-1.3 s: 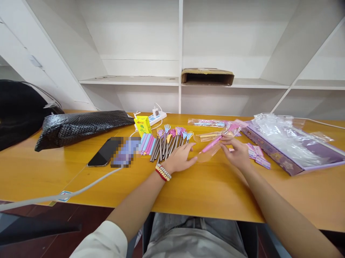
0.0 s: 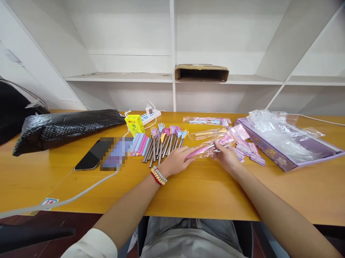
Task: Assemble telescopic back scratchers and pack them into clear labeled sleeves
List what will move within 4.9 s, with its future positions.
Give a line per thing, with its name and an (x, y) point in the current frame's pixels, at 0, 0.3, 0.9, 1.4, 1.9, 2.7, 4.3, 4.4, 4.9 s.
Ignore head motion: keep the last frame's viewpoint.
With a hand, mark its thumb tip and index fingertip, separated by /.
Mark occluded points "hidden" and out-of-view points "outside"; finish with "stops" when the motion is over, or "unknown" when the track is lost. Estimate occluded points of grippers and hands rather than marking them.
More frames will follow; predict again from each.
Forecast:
telescopic back scratcher with pink claw: (217, 143) (221, 141) (220, 142) (218, 140) (218, 140) (212, 140) hidden (200, 146) (202, 147)
pink handle grip: (198, 151) (201, 145) (200, 146) (196, 143) (196, 143) (190, 142) hidden (179, 141) (180, 141)
clear labeled plastic sleeve: (213, 145) (216, 145) (214, 145) (212, 144) (219, 142) (228, 138) (208, 155) (208, 159) (208, 159)
left hand: (194, 159)/(198, 147) (188, 151)/(190, 146) (189, 150)/(190, 148) (186, 146)/(186, 144) (185, 146)/(186, 145) (181, 144)/(183, 143) unknown
right hand: (216, 142)/(214, 147) (221, 139)/(219, 141) (222, 139)/(219, 141) (224, 137)/(222, 139) (229, 135)/(228, 137) (241, 131)/(239, 136) (234, 133)/(221, 145) (225, 140)/(214, 147) (210, 152)/(208, 151)

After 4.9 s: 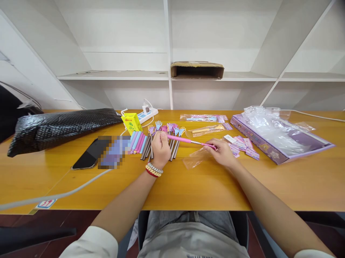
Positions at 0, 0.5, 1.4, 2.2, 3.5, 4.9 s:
telescopic back scratcher with pink claw: (198, 143) (213, 140) (204, 145) (200, 150) (202, 148) (212, 156)
pink handle grip: (177, 138) (191, 143) (184, 141) (176, 148) (183, 153) (194, 156)
left hand: (164, 134)/(168, 138) (182, 142)/(178, 151) (181, 142)/(178, 139) (192, 151)/(191, 148) (190, 155)/(192, 154) (199, 159)/(194, 158)
right hand: (206, 148)/(204, 147) (220, 138)/(218, 140) (216, 150)/(209, 145) (206, 155)/(202, 150) (213, 154)/(202, 148) (198, 154)/(201, 164)

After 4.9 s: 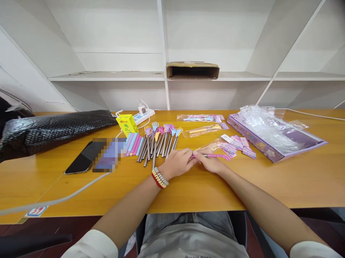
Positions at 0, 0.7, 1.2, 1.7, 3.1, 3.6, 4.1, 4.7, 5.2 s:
telescopic back scratcher with pink claw: (209, 156) (210, 148) (208, 136) (212, 139) (239, 148) (230, 155) (232, 159) (214, 156) (205, 134)
pink handle grip: (191, 157) (192, 152) (194, 143) (199, 150) (147, 163) (131, 176) (134, 178) (153, 177) (187, 141)
left hand: (196, 159)/(191, 158) (197, 156)/(194, 153) (196, 147)/(195, 146) (209, 155)/(199, 150) (149, 165)/(150, 161) (133, 178)/(130, 178) (126, 179)/(124, 182) (150, 179)/(143, 185) (191, 144)/(184, 145)
right hand: (194, 154)/(198, 164) (195, 150)/(199, 153) (201, 126)/(209, 137) (202, 132)/(215, 139) outside/(343, 127) (316, 130)/(324, 137) (321, 135)/(324, 137) (274, 126)/(255, 128) (218, 124)/(217, 120)

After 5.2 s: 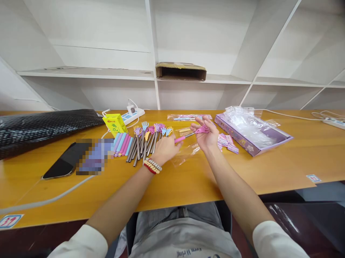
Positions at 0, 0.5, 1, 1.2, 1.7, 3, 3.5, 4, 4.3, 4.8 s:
telescopic back scratcher with pink claw: (193, 133) (198, 137) (193, 131) (207, 132) (213, 126) (214, 133) (219, 129) (227, 125) (268, 118) (217, 129)
pink handle grip: (177, 140) (184, 145) (182, 144) (183, 146) (184, 145) (186, 149) (189, 150) (191, 148) (173, 147) (175, 143)
left hand: (181, 143)/(174, 144) (182, 148)/(184, 145) (182, 144)/(181, 147) (186, 146)/(182, 150) (189, 149)/(186, 144) (191, 154)/(187, 151) (197, 153)/(187, 152) (206, 155)/(191, 158) (187, 149)/(174, 157) (178, 146)/(179, 146)
right hand: (204, 124)/(204, 120) (188, 135)/(192, 141) (194, 129)/(194, 130) (215, 122)/(214, 125) (193, 129)/(196, 138) (190, 138)/(200, 142) (195, 138)/(205, 140) (207, 130)/(217, 135) (253, 114)/(256, 123) (214, 126)/(212, 134)

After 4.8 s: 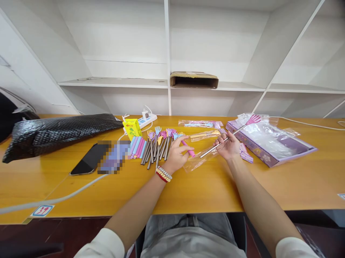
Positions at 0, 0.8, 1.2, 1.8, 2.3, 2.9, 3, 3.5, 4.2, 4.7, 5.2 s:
telescopic back scratcher with pink claw: (231, 136) (227, 139) (227, 139) (221, 140) (219, 138) (213, 147) (214, 149) (208, 149) (210, 142) (210, 142) (221, 146)
pink handle grip: (188, 148) (187, 150) (187, 146) (180, 145) (187, 156) (185, 157) (185, 157) (189, 159) (185, 149) (185, 151) (195, 158)
left hand: (191, 151)/(192, 151) (192, 152)/(191, 151) (189, 147)/(191, 143) (186, 145)/(184, 146) (196, 156)/(185, 161) (191, 158)/(183, 160) (190, 159)/(182, 160) (194, 161)/(186, 164) (192, 151)/(184, 156) (192, 152)/(183, 157) (198, 158)/(194, 160)
right hand: (227, 132)/(226, 140) (223, 134)/(221, 142) (223, 133)/(219, 141) (216, 136)/(213, 140) (211, 137)/(209, 142) (239, 134)/(227, 136) (243, 136)/(232, 136) (219, 135)/(218, 135) (210, 140)/(208, 141) (209, 141)/(209, 141) (226, 137)/(223, 147)

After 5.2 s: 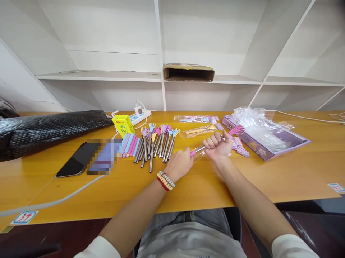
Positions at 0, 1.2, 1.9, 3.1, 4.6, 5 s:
telescopic back scratcher with pink claw: (217, 141) (230, 136) (221, 135) (217, 136) (261, 163) (255, 161)
pink handle grip: (191, 154) (179, 143) (179, 143) (174, 143) (173, 135) (134, 136)
clear labeled plastic sleeve: (200, 153) (200, 153) (200, 153) (200, 153) (197, 163) (197, 161)
left hand: (193, 155)/(189, 157) (184, 146)/(186, 140) (180, 140)/(181, 137) (173, 136)/(174, 137) (175, 137)/(176, 140) (136, 139)/(135, 138)
right hand: (222, 132)/(219, 142) (233, 129)/(227, 131) (219, 128)/(212, 132) (209, 134)/(209, 129) (211, 135)/(211, 133) (245, 147)/(246, 146)

